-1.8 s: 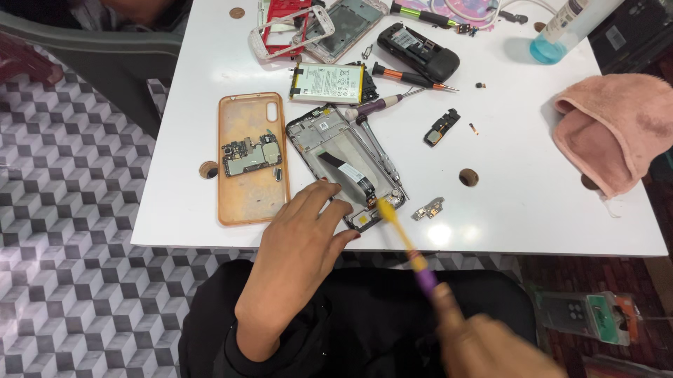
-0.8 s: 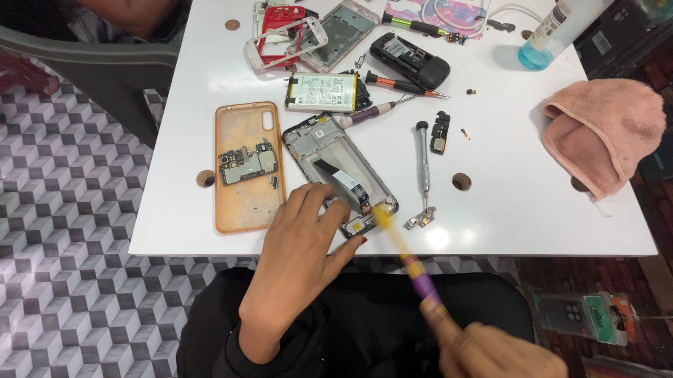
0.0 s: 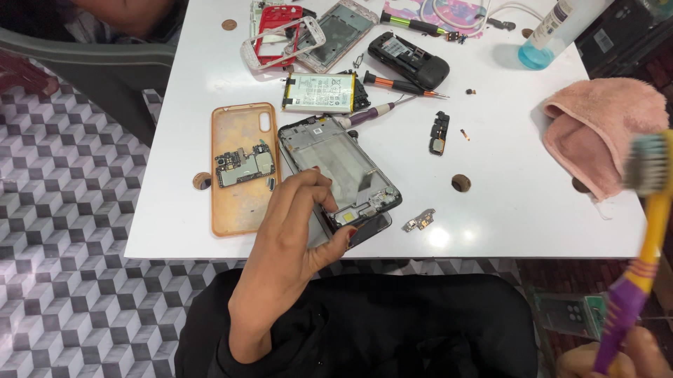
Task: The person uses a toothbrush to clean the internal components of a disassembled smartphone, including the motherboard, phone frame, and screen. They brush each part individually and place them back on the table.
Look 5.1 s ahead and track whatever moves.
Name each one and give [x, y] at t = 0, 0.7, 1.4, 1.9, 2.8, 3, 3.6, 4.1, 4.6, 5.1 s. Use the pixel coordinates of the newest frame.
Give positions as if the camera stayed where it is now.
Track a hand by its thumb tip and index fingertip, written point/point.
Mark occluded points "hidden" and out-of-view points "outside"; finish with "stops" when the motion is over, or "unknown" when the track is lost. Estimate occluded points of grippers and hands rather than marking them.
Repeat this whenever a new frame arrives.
yellow and purple toothbrush: [641, 271] [430, 233] [469, 213] [493, 205] [425, 224] [425, 223] [375, 234] [483, 198] [440, 201] [372, 236]
grey phone frame with black rim: [339, 172] [237, 118] [213, 127] [229, 148] [224, 155] stops
phone screen with flex cable: [370, 228] [370, 228] [370, 228] [370, 228] [321, 185] [321, 189] [307, 169] [355, 198] [349, 155] [362, 183]
left hand: [355, 233]/[330, 199] [164, 195]/[182, 144] [246, 171]/[217, 163] [290, 200]/[269, 184] [367, 270]/[365, 229] [341, 258]/[354, 225] [320, 228]/[316, 198] [318, 196]/[299, 185] [299, 203]/[299, 162] [286, 178]/[301, 160]
right hand: [498, 334]/[504, 303] [470, 308]/[460, 277] [500, 289]/[497, 260] [518, 282]/[514, 255] [466, 303]/[458, 280] [462, 300]/[455, 275] [408, 291]/[403, 252] [495, 274]/[511, 240] [451, 283]/[456, 240] [408, 290]/[407, 258]

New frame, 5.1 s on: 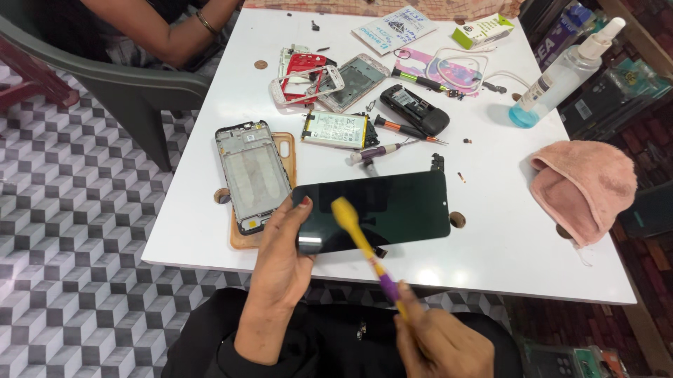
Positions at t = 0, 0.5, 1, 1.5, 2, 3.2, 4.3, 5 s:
yellow and purple toothbrush: [375, 262] [402, 260] [425, 248] [540, 361] [359, 325] [422, 270] [529, 152] [406, 230]
phone screen with flex cable: [371, 212] [350, 197] [338, 177] [330, 189] [335, 189] [326, 170] [346, 189] [356, 190]
silver screwdriver: [368, 193] [368, 193] [368, 193] [368, 193] [368, 193] [368, 193] [493, 173] [471, 186]
left hand: [304, 203]/[317, 188] [276, 199]/[285, 181] [273, 192]/[275, 166] [265, 199]/[275, 174] [276, 199]/[283, 179] [253, 195]/[264, 172] [270, 208]/[284, 188] [297, 195]/[313, 167]
right hand: [406, 317]/[407, 285] [412, 307]/[416, 284] [427, 302]/[443, 279] [502, 349]/[513, 354] [354, 344]/[365, 318] [423, 263]/[435, 240] [515, 188]/[540, 181] [419, 288]/[420, 249]

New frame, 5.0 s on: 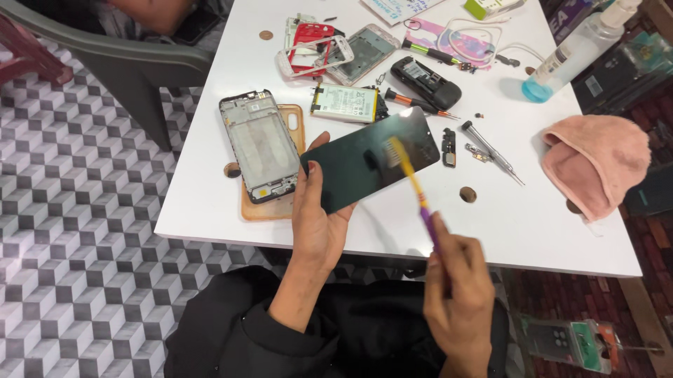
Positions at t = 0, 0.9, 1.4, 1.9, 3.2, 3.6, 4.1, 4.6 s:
yellow and purple toothbrush: [422, 200] [426, 218] [418, 254] [395, 230] [537, 271] [448, 232] [470, 234] [454, 236]
phone screen with flex cable: [370, 160] [384, 187] [391, 187] [374, 172] [386, 197] [384, 205] [381, 201] [385, 195]
left hand: [311, 162]/[326, 136] [404, 288]/[373, 163] [288, 223]/[334, 180] [259, 171]/[336, 166] [358, 210]/[330, 173] [363, 205]/[352, 183] [361, 200]/[350, 179] [367, 201]/[359, 183]
right hand: [434, 258]/[437, 218] [433, 272]/[442, 234] [439, 280]/[446, 262] [425, 253]/[420, 248] [537, 283]/[554, 261] [456, 286]/[461, 248] [470, 296]/[480, 255] [459, 298]/[465, 265]

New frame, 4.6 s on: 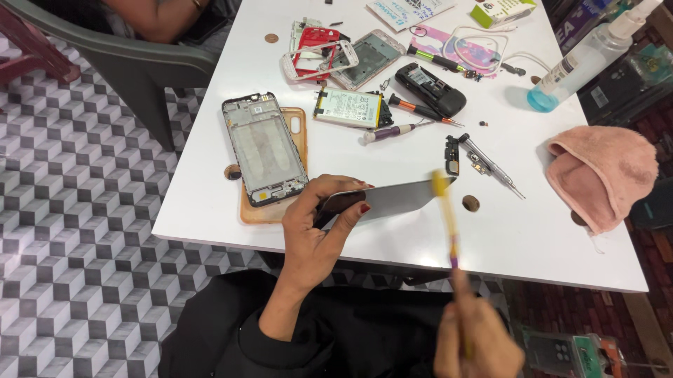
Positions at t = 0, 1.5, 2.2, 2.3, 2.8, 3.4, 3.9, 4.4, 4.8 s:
yellow and purple toothbrush: [453, 244] [469, 222] [431, 244] [433, 242] [486, 246] [461, 255] [390, 239] [387, 238] [379, 239]
left hand: [364, 207]/[356, 189] [360, 193]/[362, 174] [359, 202]/[363, 186] [359, 200]/[361, 182] [360, 201]/[362, 184] [355, 198]/[355, 179] [362, 201]/[364, 183] [358, 198]/[360, 181] [355, 199]/[358, 185]
right hand: [457, 306]/[463, 273] [463, 286]/[472, 250] [438, 302]/[444, 264] [442, 302]/[442, 275] [489, 305]/[500, 266] [483, 316]/[478, 281] [410, 286]/[418, 265] [397, 298]/[402, 261] [394, 293]/[390, 270]

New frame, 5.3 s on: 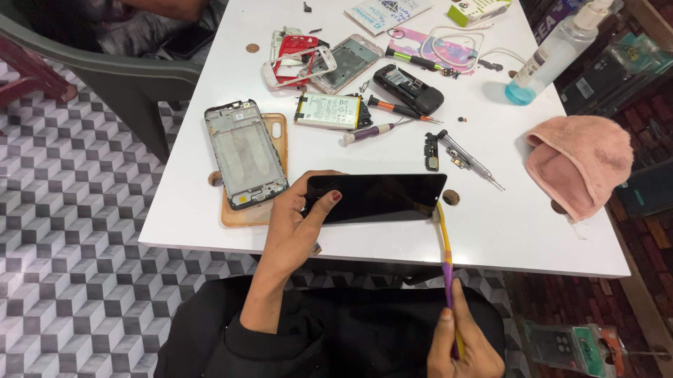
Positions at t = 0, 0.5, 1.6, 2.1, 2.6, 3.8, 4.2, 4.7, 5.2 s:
yellow and purple toothbrush: [448, 256] [458, 243] [420, 219] [462, 205] [390, 213] [388, 229] [380, 237] [450, 221] [408, 243]
phone screen with flex cable: [374, 197] [373, 196] [367, 228] [384, 241] [367, 182] [351, 152] [363, 159] [363, 164] [385, 177]
left hand: [341, 192]/[343, 173] [338, 190]/[339, 178] [315, 208]/[323, 169] [344, 219]/[348, 208] [296, 181]/[308, 164] [285, 183]/[302, 155] [282, 191]/[308, 157] [273, 202]/[299, 158] [303, 206]/[327, 165]
right hand: [450, 308]/[458, 279] [463, 307]/[473, 274] [415, 274]/[425, 256] [440, 267]/[447, 260] [397, 273]/[404, 244] [399, 275]/[401, 259] [395, 280]/[404, 252] [413, 274]/[440, 248] [395, 281]/[410, 264]

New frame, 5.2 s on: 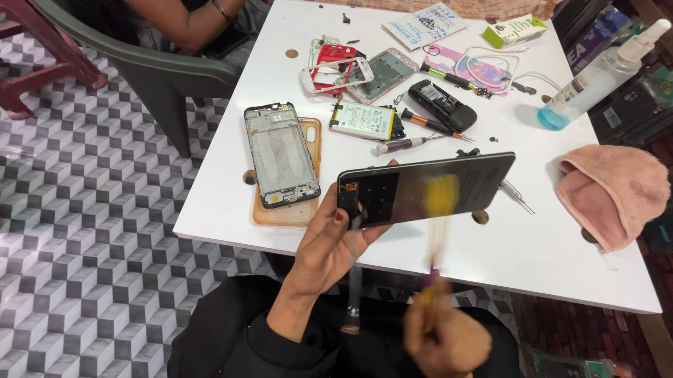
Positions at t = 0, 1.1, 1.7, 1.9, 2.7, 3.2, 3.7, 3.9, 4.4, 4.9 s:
yellow and purple toothbrush: [434, 257] [389, 298] [380, 292] [453, 246] [386, 276] [480, 233] [487, 232] [460, 234] [471, 238] [455, 250]
phone screen with flex cable: [425, 190] [419, 210] [411, 202] [397, 191] [418, 202] [400, 186] [398, 188] [381, 177] [387, 179] [414, 197]
left hand: [344, 211]/[367, 173] [368, 228]/[371, 232] [350, 218]/[354, 214] [344, 211]/[345, 207] [353, 218]/[358, 208] [337, 200]/[333, 178] [332, 194]/[325, 172] [314, 191]/[305, 164] [320, 194]/[310, 167] [337, 192]/[336, 155]
right hand: [418, 293]/[435, 278] [391, 336]/[404, 306] [387, 322]/[397, 301] [433, 296]/[452, 277] [389, 317]/[403, 292] [456, 290]/[477, 266] [471, 296]/[483, 267] [459, 298]/[467, 270] [464, 303]/[474, 274] [436, 285]/[463, 266]

